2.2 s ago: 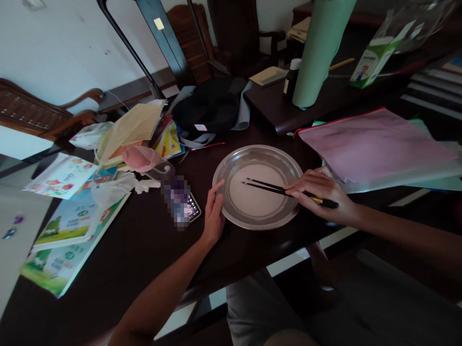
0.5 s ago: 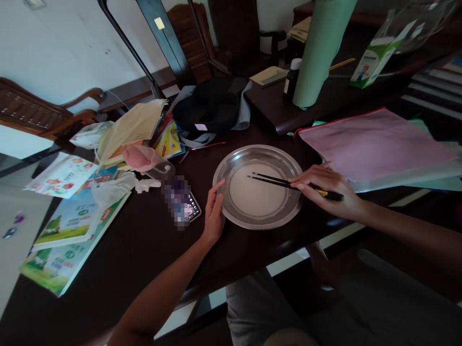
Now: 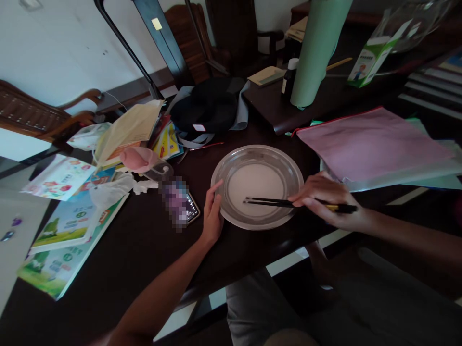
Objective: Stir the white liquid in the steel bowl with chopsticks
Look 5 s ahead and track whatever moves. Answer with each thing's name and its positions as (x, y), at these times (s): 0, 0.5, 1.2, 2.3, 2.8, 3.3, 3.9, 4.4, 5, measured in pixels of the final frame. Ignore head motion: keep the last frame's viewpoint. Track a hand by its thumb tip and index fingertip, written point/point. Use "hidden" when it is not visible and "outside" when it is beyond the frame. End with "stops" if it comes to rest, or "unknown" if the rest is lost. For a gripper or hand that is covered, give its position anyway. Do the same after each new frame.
pair of black chopsticks: (301, 204) (322, 188) (307, 186) (316, 208) (322, 186) (284, 194) (299, 205) (324, 196) (299, 189)
right hand: (303, 199)/(296, 208) (320, 181)/(312, 194) (304, 182)/(300, 189) (315, 201)/(307, 211) (321, 178)/(314, 191) (287, 196)/(283, 198) (301, 201)/(295, 208) (325, 186)/(313, 201) (299, 188)/(293, 194)

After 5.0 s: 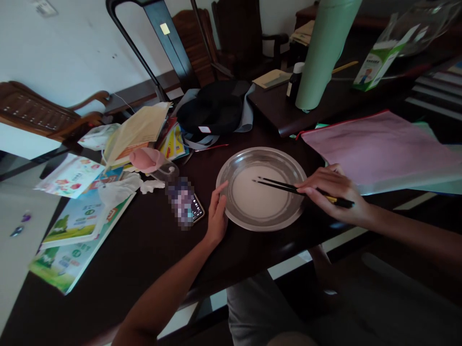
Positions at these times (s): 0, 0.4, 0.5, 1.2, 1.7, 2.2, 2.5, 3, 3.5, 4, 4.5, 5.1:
pair of black chopsticks: (305, 191) (308, 211) (295, 205) (312, 210) (317, 192) (291, 200) (311, 191) (293, 203) (327, 198) (290, 194) (320, 209) (319, 194)
right hand: (304, 191)/(298, 196) (309, 207)/(303, 215) (297, 205)/(294, 210) (312, 204)/(305, 214) (317, 187)/(308, 195) (294, 199)/(287, 203) (312, 187)/(304, 195) (295, 202)/(290, 207) (327, 191)/(316, 203) (293, 196)/(287, 199) (321, 203)/(311, 213) (319, 189)/(310, 198)

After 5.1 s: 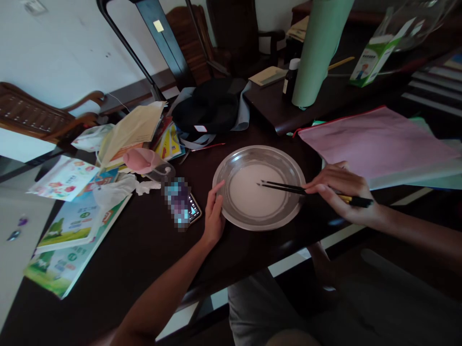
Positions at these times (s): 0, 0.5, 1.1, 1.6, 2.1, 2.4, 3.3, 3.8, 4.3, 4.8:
pair of black chopsticks: (316, 192) (286, 195) (311, 205) (317, 191) (287, 196) (322, 191) (328, 202) (299, 188) (302, 203) (326, 194)
right hand: (315, 187)/(307, 196) (290, 197)/(284, 199) (310, 201)/(303, 209) (319, 184)/(310, 195) (291, 197)/(285, 200) (323, 182)/(312, 195) (330, 194)/(317, 207) (300, 189)/(293, 192) (306, 200)/(297, 206) (326, 185)/(314, 198)

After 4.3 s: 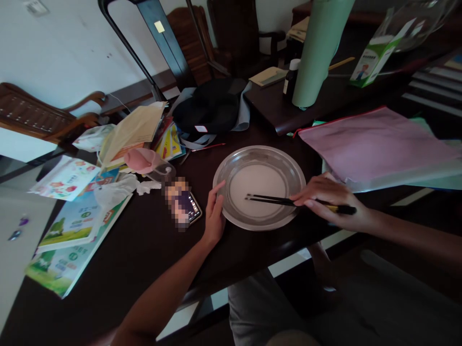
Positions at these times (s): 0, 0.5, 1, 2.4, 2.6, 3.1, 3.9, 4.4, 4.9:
pair of black chopsticks: (302, 203) (326, 194) (292, 193) (320, 205) (293, 201) (328, 196) (328, 194) (292, 193) (328, 199)
right hand: (306, 200)/(298, 206) (326, 185)/(314, 199) (294, 194)/(287, 197) (323, 197)/(311, 209) (297, 201)/(291, 205) (330, 186)/(318, 201) (328, 186)/(316, 200) (295, 194)/(289, 198) (331, 188)/(318, 205)

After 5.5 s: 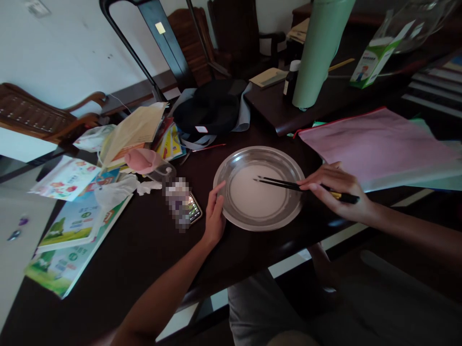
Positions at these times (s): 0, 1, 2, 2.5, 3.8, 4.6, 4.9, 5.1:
pair of black chopsticks: (308, 188) (330, 196) (307, 205) (320, 188) (306, 201) (302, 199) (300, 188) (325, 193)
right hand: (308, 186)/(302, 192) (332, 186)/(319, 202) (310, 201)/(303, 208) (321, 182)/(313, 193) (308, 196)/(302, 203) (304, 197)/(297, 204) (301, 188)/(295, 192) (327, 185)/(317, 197)

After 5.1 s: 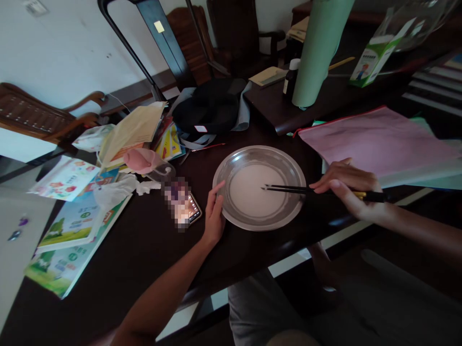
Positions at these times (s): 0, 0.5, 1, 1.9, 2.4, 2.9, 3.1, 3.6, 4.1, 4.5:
pair of black chopsticks: (325, 192) (295, 197) (326, 200) (312, 201) (311, 187) (291, 198) (298, 188) (302, 203) (325, 191) (294, 197)
right hand: (327, 184)/(317, 197) (298, 197)/(292, 200) (329, 190)/(317, 205) (313, 194)/(304, 203) (313, 183)/(304, 189) (295, 199)/(289, 201) (300, 189)/(293, 192) (306, 199)/(298, 205) (329, 182)/(317, 197) (297, 197)/(291, 201)

